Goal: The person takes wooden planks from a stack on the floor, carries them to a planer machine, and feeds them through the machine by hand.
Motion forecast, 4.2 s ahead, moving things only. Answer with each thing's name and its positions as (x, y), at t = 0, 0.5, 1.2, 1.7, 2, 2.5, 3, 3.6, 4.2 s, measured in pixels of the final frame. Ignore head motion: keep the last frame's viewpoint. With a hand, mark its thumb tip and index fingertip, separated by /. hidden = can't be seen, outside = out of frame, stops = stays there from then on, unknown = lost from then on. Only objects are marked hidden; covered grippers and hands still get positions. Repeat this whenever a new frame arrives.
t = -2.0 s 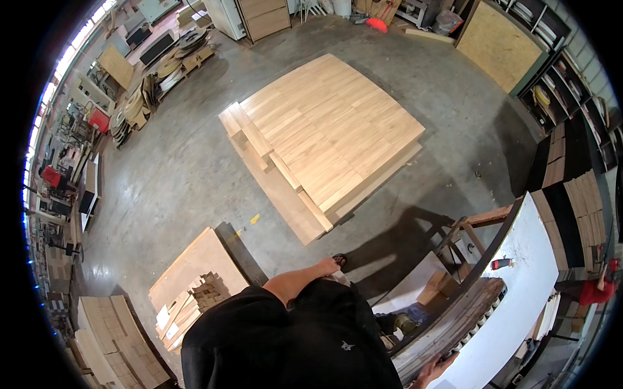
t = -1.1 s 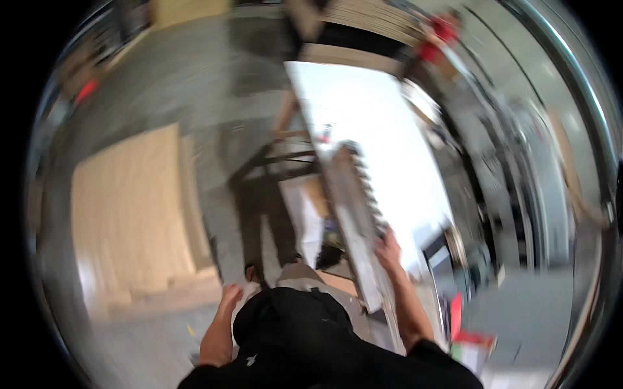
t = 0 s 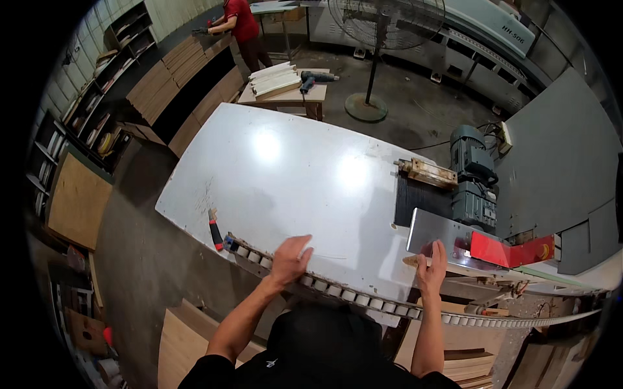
left hand: (311, 250)/(309, 237) (328, 264)/(326, 254) (322, 262)/(322, 250) (322, 263)/(322, 251) (323, 263)/(322, 252) (324, 263)/(323, 252) (324, 263)/(323, 252) (326, 263)/(325, 253) (329, 263)/(327, 255)
right hand: (423, 257)/(436, 243) (429, 280)/(443, 268) (426, 269)/(444, 260) (415, 269)/(443, 257) stops

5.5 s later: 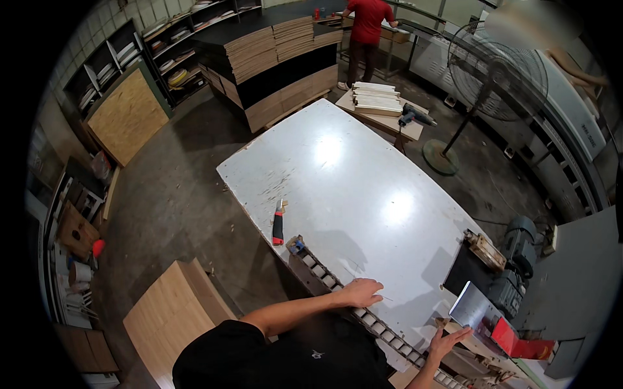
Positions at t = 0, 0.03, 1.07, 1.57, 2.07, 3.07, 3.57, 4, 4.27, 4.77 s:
right hand: (442, 330)/(472, 328) (442, 330)/(472, 328) (441, 331)/(470, 328) outside/(529, 383) unknown

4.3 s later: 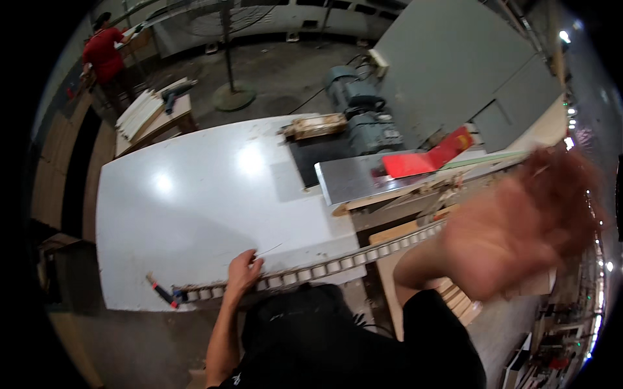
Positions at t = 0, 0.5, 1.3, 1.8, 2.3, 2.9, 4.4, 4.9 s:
right hand: (506, 247)/(565, 223) (377, 180)/(393, 165) (371, 182)/(392, 165) (368, 184)/(391, 166) (366, 181)/(391, 166) (364, 184)/(389, 165) (375, 184)/(394, 165) (378, 183)/(394, 164)

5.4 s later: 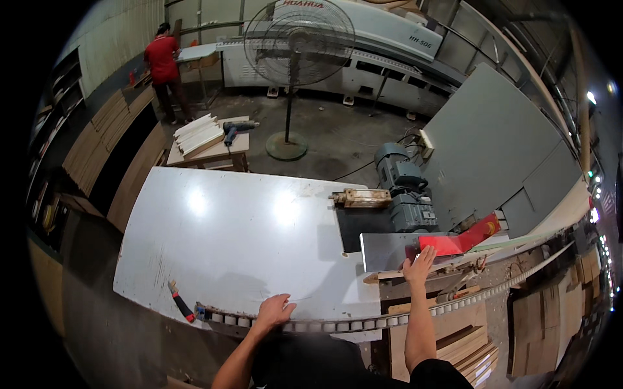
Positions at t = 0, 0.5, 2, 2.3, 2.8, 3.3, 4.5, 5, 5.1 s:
left hand: (294, 305)/(289, 297) (293, 305)/(287, 296) (292, 305)/(286, 296) (297, 304)/(291, 295) (300, 295)/(293, 293) (295, 289)/(291, 287) outside outside outside
right hand: (410, 260)/(430, 245) (409, 261)/(429, 246) (411, 261)/(429, 246) (415, 260)/(431, 246) (418, 244)/(429, 238) (285, 272)/(285, 255) (147, 370)/(146, 361) outside/(149, 380) outside/(155, 384)

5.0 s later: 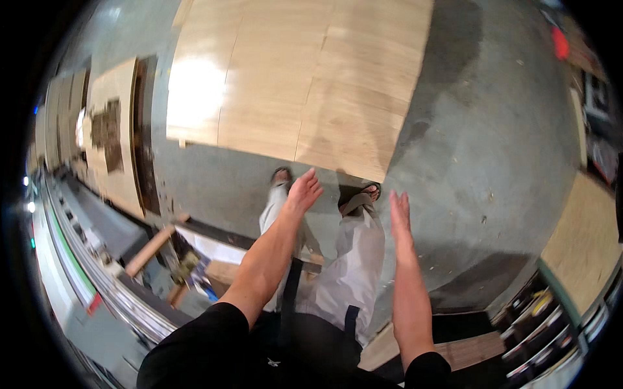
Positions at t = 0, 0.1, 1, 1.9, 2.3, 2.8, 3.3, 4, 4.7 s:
left hand: (311, 169)/(317, 173) (317, 162)/(323, 163) (331, 153)/(321, 156) (338, 158)/(321, 159) (340, 153)/(328, 145) (344, 138)/(341, 117) (346, 114)/(342, 95) (359, 85)/(355, 65) (368, 51)/(362, 49)
right hand: (391, 191)/(402, 193) (393, 171)/(402, 177) (420, 221)/(432, 206) (462, 170)/(462, 161) (461, 169)/(462, 160) (459, 177)/(460, 168) (461, 176)/(462, 167) (467, 163)/(466, 155) (473, 115)/(474, 116)

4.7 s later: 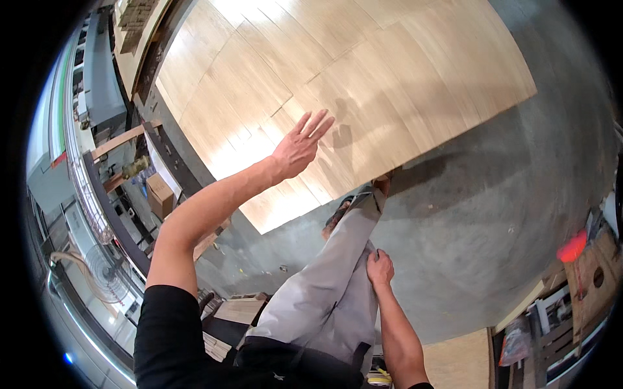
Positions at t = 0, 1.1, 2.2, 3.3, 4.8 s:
left hand: (306, 152)/(310, 141) (376, 138)/(359, 101) (384, 104)/(385, 96) (430, 77)/(422, 74) (405, 273)/(404, 267)
right hand: (372, 256)/(379, 253) (480, 225)/(482, 216) (482, 225)/(483, 218) (489, 218)/(489, 211) (472, 220)/(481, 203)

